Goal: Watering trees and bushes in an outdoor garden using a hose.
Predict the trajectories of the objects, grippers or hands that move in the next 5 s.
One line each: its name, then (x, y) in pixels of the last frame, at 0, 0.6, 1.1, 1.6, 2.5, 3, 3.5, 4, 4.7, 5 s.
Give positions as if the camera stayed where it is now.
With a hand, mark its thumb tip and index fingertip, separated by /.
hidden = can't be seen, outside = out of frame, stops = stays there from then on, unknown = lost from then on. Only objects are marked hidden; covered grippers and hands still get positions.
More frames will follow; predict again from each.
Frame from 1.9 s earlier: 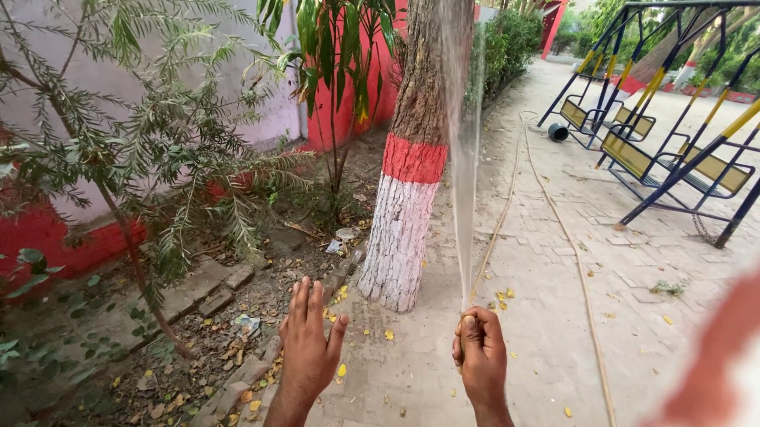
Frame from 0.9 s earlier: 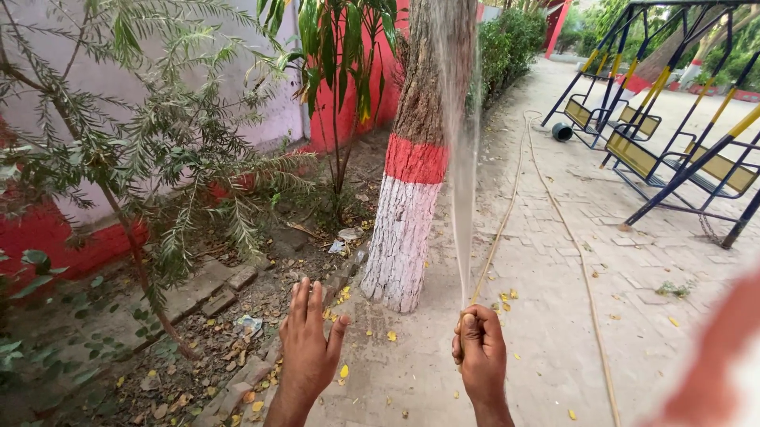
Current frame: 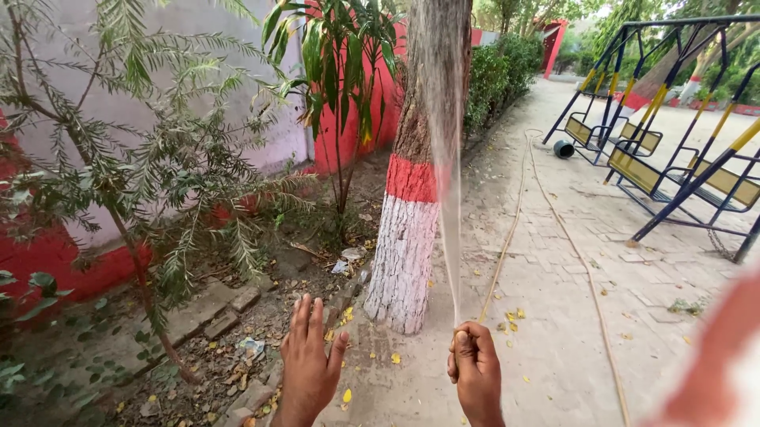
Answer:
yellow garden hose: (489, 294) (488, 297) (486, 299) (485, 300) (485, 308) (485, 315) stops
right hand: (461, 335)/(454, 334) (451, 338)/(445, 336) (452, 339)/(444, 336) (457, 339)/(451, 336) (470, 348)/(463, 346) (472, 357)/(465, 354) (472, 359)/(464, 358) (474, 361)/(467, 358) (479, 354)/(470, 353) (477, 353)/(470, 352)

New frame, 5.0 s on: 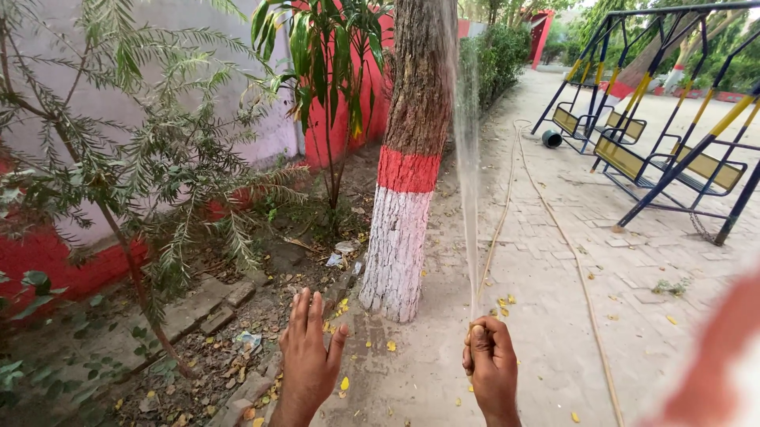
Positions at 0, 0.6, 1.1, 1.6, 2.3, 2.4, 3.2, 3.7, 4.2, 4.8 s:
yellow garden hose: (480, 292) (478, 292) (465, 333) (458, 331) (465, 341) (466, 340) (480, 341) (490, 344) (468, 340) (440, 309)
left hand: (342, 327)/(315, 295) (342, 327)/(314, 295) (342, 330)/(312, 298) (332, 331)/(300, 302) (343, 331)/(310, 301) (344, 330)/(311, 302) (359, 337)/(327, 308) (365, 347)/(334, 317) (362, 335)/(333, 307) (344, 297)/(317, 274)
right hand: (477, 328)/(470, 328) (475, 331)/(469, 330) (476, 333)/(473, 330) (469, 327)/(465, 323) (476, 325)/(472, 323) (477, 324)/(473, 322) (494, 330)/(489, 328) (507, 341)/(501, 340) (490, 330)/(484, 328) (459, 291)/(454, 292)

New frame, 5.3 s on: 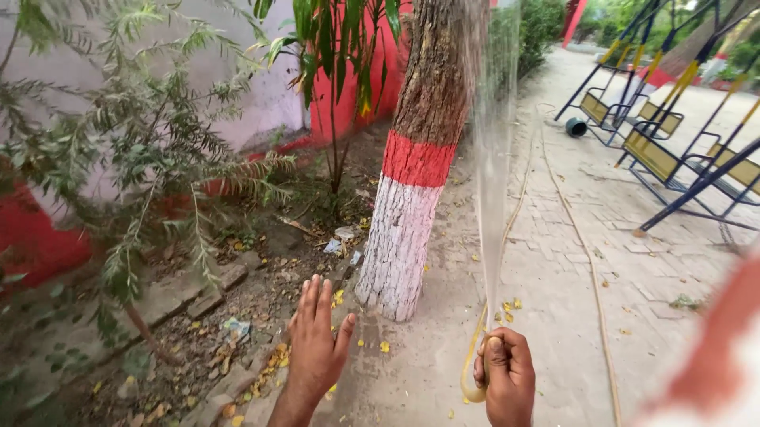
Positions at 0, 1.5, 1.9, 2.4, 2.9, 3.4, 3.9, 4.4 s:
yellow garden hose: (467, 362) (338, 322) (290, 340) (253, 367) (258, 413) outside outside (296, 384)
left hand: (352, 316)/(324, 281) (189, 308)/(177, 270) (152, 302)/(148, 261) (146, 303)/(143, 260) (163, 325)/(163, 277) (220, 354)/(222, 301) (227, 349)/(223, 302) (230, 309)/(224, 266)
right hand: (493, 342)/(487, 337) (314, 375)/(317, 367) (268, 376)/(272, 370) (242, 397)/(248, 389) outside outside outside (292, 418)/(295, 409)

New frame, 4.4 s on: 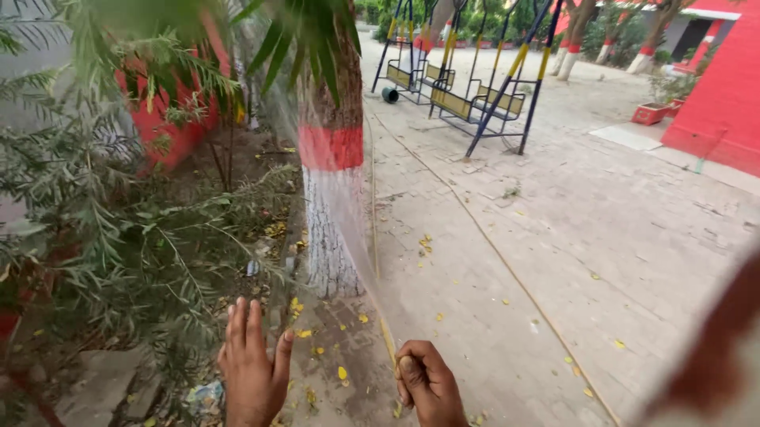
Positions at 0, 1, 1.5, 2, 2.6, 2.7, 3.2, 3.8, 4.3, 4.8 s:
yellow garden hose: (388, 340) (392, 286) (418, 260) (393, 254) (409, 262) (419, 262) (472, 266) (509, 239) (505, 207) (508, 196)
left hand: (287, 332)/(252, 303) (286, 291)/(246, 282) (309, 250)/(275, 239) (297, 244)/(258, 237) (349, 293)/(315, 310) (367, 303)/(338, 321) (472, 317)/(469, 335) (554, 279)/(570, 287) (555, 229)/(575, 232) (565, 217)/(589, 221)
right hand: (406, 360)/(398, 358) (399, 259)/(393, 262) (408, 226)/(402, 229) (374, 228)/(369, 231) (376, 245)/(371, 249) (386, 246)/(383, 252) (437, 250)/(434, 256) (483, 229)/(479, 235) (481, 194)/(479, 199) (487, 184)/(486, 189)

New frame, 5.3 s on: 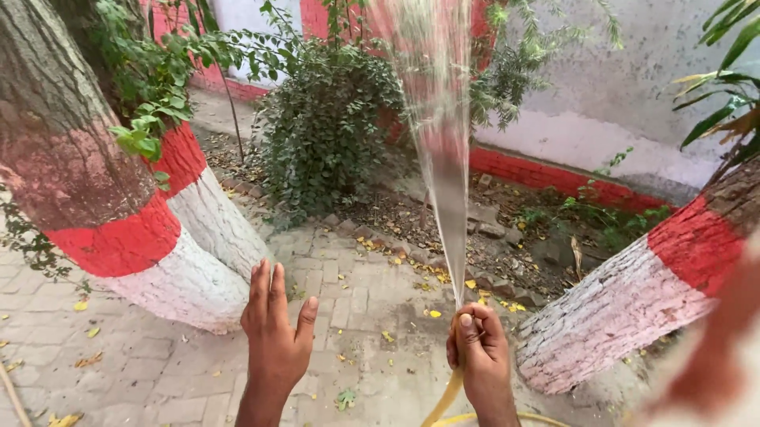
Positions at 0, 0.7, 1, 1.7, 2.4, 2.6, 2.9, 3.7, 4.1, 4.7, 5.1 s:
yellow garden hose: (451, 391) outside outside outside outside outside outside outside outside outside outside
left hand: (313, 301)/(276, 265) (284, 361)/(248, 318) (300, 378)/(261, 333) outside outside outside outside outside outside outside outside
right hand: (465, 318)/(457, 318) (467, 399)/(459, 395) (504, 422)/(494, 416) outside outside outside outside outside outside outside outside

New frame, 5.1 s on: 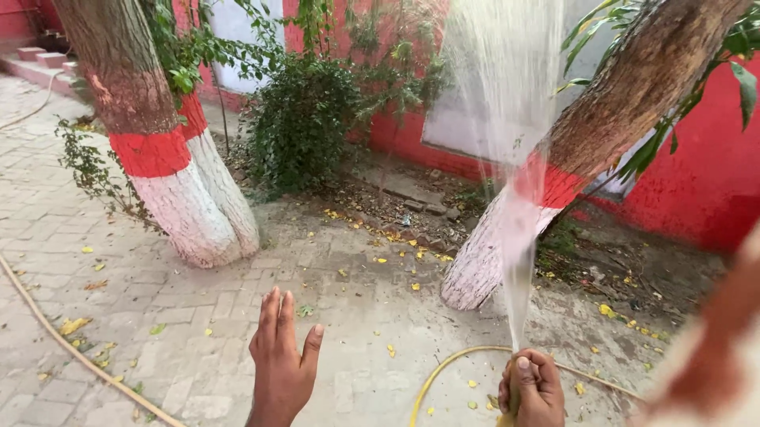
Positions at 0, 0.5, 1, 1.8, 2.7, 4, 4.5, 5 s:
yellow garden hose: (508, 415) outside outside outside outside outside outside outside
left hand: (318, 329)/(285, 294) (272, 339)/(240, 301) (250, 350)/(219, 310) (272, 363)/(239, 322) (332, 369)/(302, 326) (373, 401)/(337, 351) (330, 393)/(299, 343) (274, 404)/(244, 351)
right hand: (523, 360)/(519, 355) (470, 369)/(462, 369) (468, 389)/(461, 385) (512, 414)/(506, 410) (501, 377)/(492, 375) (512, 386)/(502, 384) (479, 394)/(470, 391) (472, 406)/(467, 403)

